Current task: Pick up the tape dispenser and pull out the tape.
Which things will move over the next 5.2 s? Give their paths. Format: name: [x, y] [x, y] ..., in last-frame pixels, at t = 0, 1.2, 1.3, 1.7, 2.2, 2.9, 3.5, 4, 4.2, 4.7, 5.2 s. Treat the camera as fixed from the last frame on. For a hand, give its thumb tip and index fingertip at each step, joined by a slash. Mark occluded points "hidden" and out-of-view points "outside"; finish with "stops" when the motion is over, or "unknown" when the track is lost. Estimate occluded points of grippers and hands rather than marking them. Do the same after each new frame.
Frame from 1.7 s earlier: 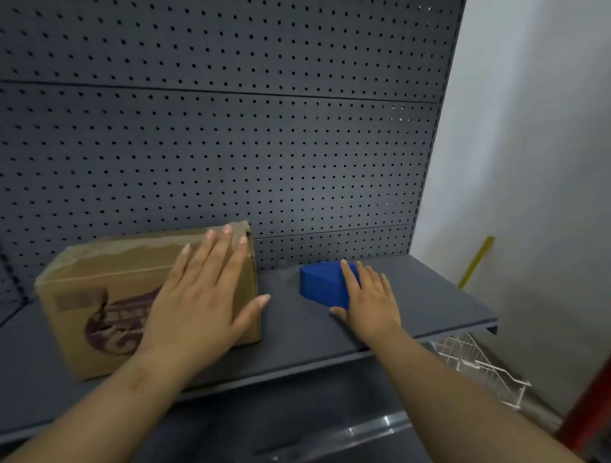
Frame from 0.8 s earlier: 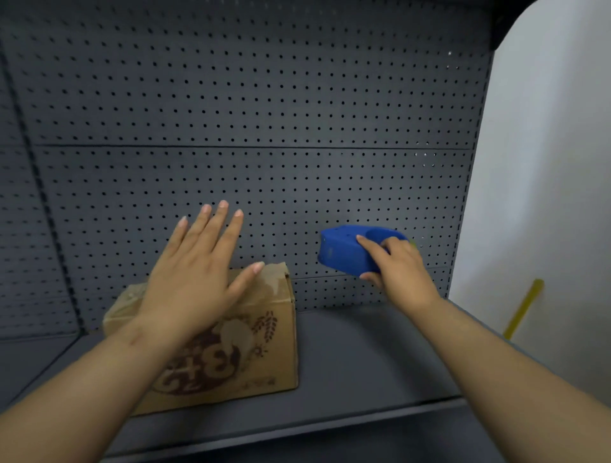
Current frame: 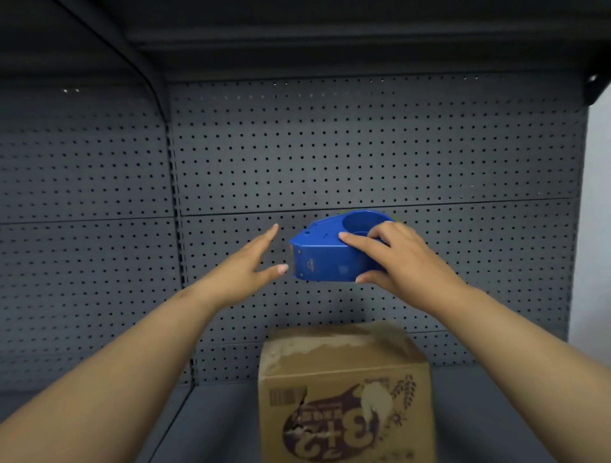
blue tape dispenser: [344, 248] [369, 256] [377, 256] [388, 261] [416, 262] [442, 261] [405, 264] [391, 259] [386, 258] [377, 253] [371, 249]
left hand: [288, 265]/[279, 221] [305, 221]/[345, 241] [311, 222]/[349, 241] [336, 234]/[366, 254] [360, 236]/[379, 251] [357, 238]/[370, 243] [332, 248]/[326, 235] [313, 247]/[305, 240] [311, 238]/[308, 240] [301, 245]/[296, 236] [269, 273]/[277, 219]
right hand: [361, 276]/[345, 230] [384, 282]/[372, 239] [392, 282]/[380, 238] [403, 287]/[394, 244] [429, 292]/[421, 244] [457, 291]/[445, 241] [421, 290]/[410, 242] [407, 287]/[397, 237] [403, 286]/[392, 238] [391, 280]/[379, 233] [384, 277]/[374, 229]

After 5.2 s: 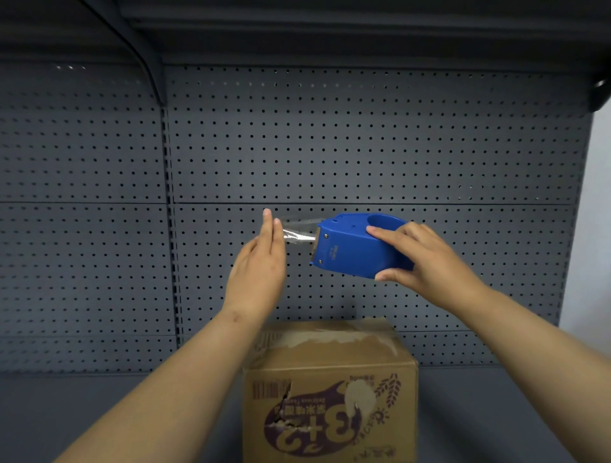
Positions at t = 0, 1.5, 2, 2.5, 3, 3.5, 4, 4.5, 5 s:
blue tape dispenser: [363, 245] [370, 243] [365, 250] [362, 258] [362, 279] [368, 289] [365, 292] [388, 285] [403, 285]
left hand: [259, 265]/[269, 210] [278, 241]/[278, 212] [275, 229]/[261, 223] [271, 243]/[267, 240] [283, 262]/[278, 263] [274, 294]/[269, 297] [264, 296]/[259, 299] [259, 290]/[254, 293] [252, 291]/[248, 294]
right hand: [375, 275]/[368, 226] [379, 271]/[378, 220] [375, 277]/[369, 228] [373, 282]/[362, 234] [377, 302]/[360, 238] [374, 305]/[346, 254] [378, 308]/[348, 254] [405, 302]/[371, 246] [415, 302]/[384, 248]

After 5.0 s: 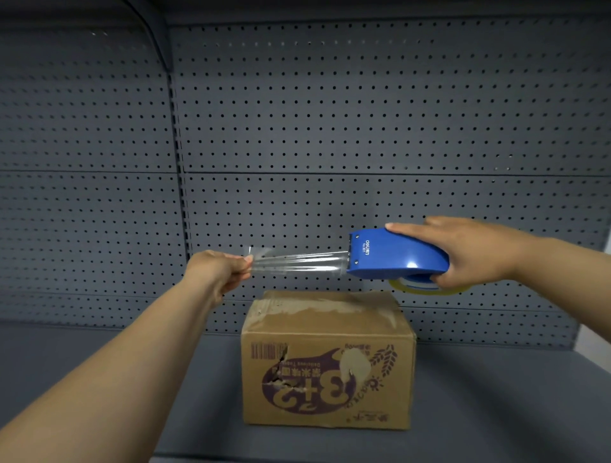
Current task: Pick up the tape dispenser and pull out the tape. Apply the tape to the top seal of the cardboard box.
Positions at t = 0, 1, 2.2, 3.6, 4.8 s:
blue tape dispenser: [403, 257] [386, 279] [381, 286] [385, 288] [472, 301]
left hand: [253, 258]/[250, 262] [259, 292]/[249, 299] [258, 299]/[275, 303] [327, 316]/[324, 294] [332, 311]/[334, 289]
right hand: [414, 275]/[385, 218] [396, 284]/[358, 245] [391, 289]/[352, 254] [409, 290]/[352, 271] [496, 307]/[439, 279]

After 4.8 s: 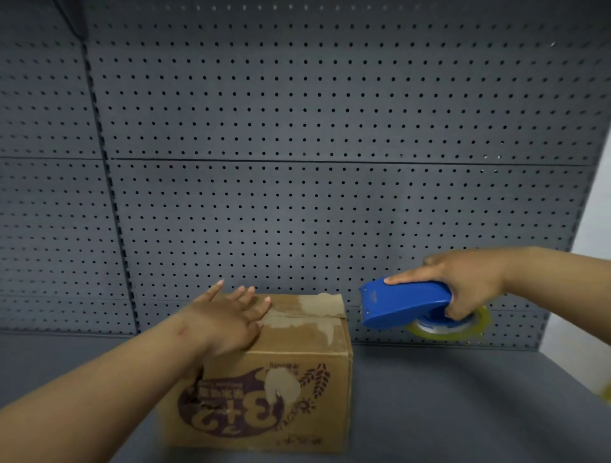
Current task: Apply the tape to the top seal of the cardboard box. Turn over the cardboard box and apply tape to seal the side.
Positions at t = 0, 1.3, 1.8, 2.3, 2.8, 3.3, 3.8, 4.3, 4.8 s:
blue tape dispenser: [416, 305] [431, 320] [402, 258] [365, 222] [314, 223] [254, 233] [269, 267] [276, 284] [247, 279]
printed cardboard box: [256, 374] [256, 374] [256, 374] [256, 374] [256, 374] [273, 365] [283, 362] [274, 369] [228, 377]
left hand: [263, 317]/[272, 291] [343, 331]/[347, 310] [372, 329]/[353, 315] [281, 228]/[295, 231] [258, 231]/[261, 228] [229, 232]/[226, 234] [253, 268]/[252, 266] [248, 285]/[248, 284] [199, 282]/[202, 284]
right hand: [443, 312]/[381, 281] [439, 315]/[389, 300] [400, 263]/[374, 226] [381, 243]/[356, 188] [338, 247]/[299, 192] [272, 256]/[240, 199] [281, 304]/[262, 248] [292, 311]/[270, 262] [277, 311]/[235, 257]

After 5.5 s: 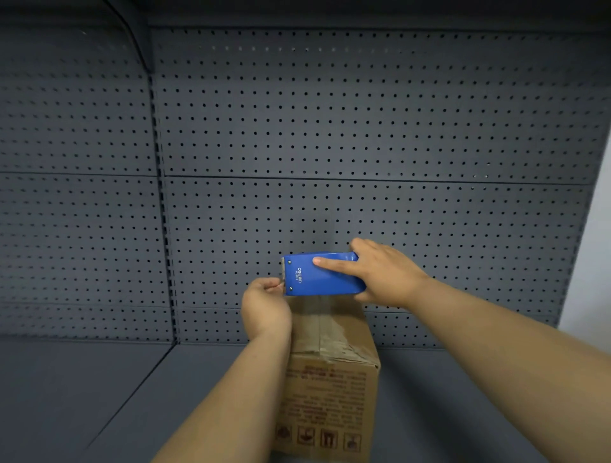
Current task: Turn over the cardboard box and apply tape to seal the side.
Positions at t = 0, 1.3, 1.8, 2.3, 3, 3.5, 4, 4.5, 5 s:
blue tape dispenser: [327, 275] [417, 304] [410, 333] [421, 333] [430, 341] [423, 347] [425, 347] [435, 350] [436, 346]
left hand: [271, 292]/[279, 283] [274, 300]/[273, 302] [282, 329]/[275, 330] [269, 321]/[260, 326] [275, 338]/[264, 342] [275, 350]/[259, 360] [278, 340]/[259, 317] [332, 370]/[333, 319] [371, 379]/[360, 318]
right hand: [353, 286]/[317, 254] [444, 337]/[407, 276] [444, 372]/[396, 308] [457, 371]/[405, 309] [454, 362]/[417, 312] [444, 365]/[410, 316] [443, 368]/[412, 317] [445, 374]/[415, 319] [449, 369]/[413, 314]

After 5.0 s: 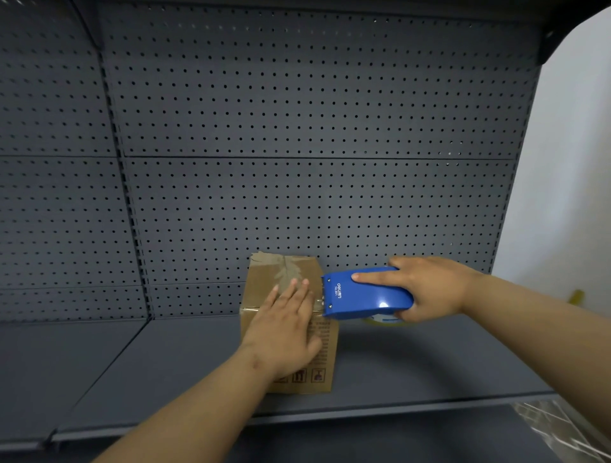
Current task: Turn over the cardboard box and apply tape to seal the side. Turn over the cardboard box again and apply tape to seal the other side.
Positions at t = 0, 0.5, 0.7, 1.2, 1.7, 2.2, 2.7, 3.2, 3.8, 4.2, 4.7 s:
blue tape dispenser: [370, 294] [371, 299] [390, 300] [399, 303] [388, 305] [410, 314] [371, 277] [392, 248] [276, 234] [249, 234] [266, 226]
printed cardboard box: [288, 323] [288, 323] [288, 323] [288, 323] [288, 323] [288, 323] [283, 324] [268, 332] [253, 337] [257, 336] [263, 328]
left hand: [322, 326]/[314, 279] [318, 332]/[315, 283] [321, 333]/[318, 285] [320, 333]/[318, 285] [323, 333]/[321, 285] [328, 332]/[318, 289] [342, 301]/[316, 299] [309, 313]/[303, 289] [171, 301]/[184, 282] [247, 291]/[208, 275] [229, 286]/[230, 277]
right hand: [381, 312]/[352, 270] [388, 313]/[360, 272] [409, 317]/[382, 272] [419, 322]/[392, 279] [403, 314]/[370, 284] [407, 319]/[378, 291] [383, 289]/[362, 251] [391, 259]/[390, 219] [288, 248]/[266, 207] [263, 248]/[241, 206] [278, 239]/[260, 199]

